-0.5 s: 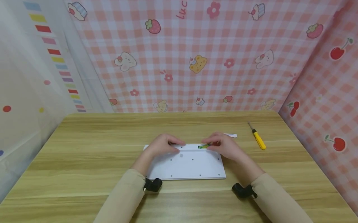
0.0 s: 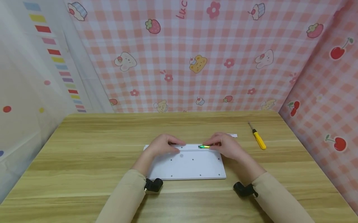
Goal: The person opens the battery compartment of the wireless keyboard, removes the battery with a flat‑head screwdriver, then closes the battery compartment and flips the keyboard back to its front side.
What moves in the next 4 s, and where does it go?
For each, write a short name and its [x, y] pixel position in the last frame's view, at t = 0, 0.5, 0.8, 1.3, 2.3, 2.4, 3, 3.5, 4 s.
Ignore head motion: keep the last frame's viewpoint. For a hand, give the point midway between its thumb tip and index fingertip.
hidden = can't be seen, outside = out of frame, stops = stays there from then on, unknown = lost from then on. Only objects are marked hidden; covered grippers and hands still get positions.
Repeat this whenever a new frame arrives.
small green battery: [205, 147] [205, 134] [201, 126] [200, 130] stops
right hand: [204, 145] [205, 132] [201, 125] [199, 129] [200, 129] [201, 128] [220, 131] [225, 133] [226, 133]

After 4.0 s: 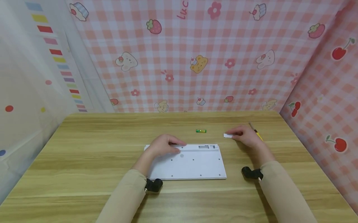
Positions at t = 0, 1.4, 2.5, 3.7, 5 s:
white battery cover: [230, 136] [206, 146] [205, 146] [205, 146] hidden
left hand: [182, 147] [182, 146] [182, 146] [182, 147] [220, 162]
right hand: [226, 134] [204, 141] [204, 144] [202, 147] [225, 140]

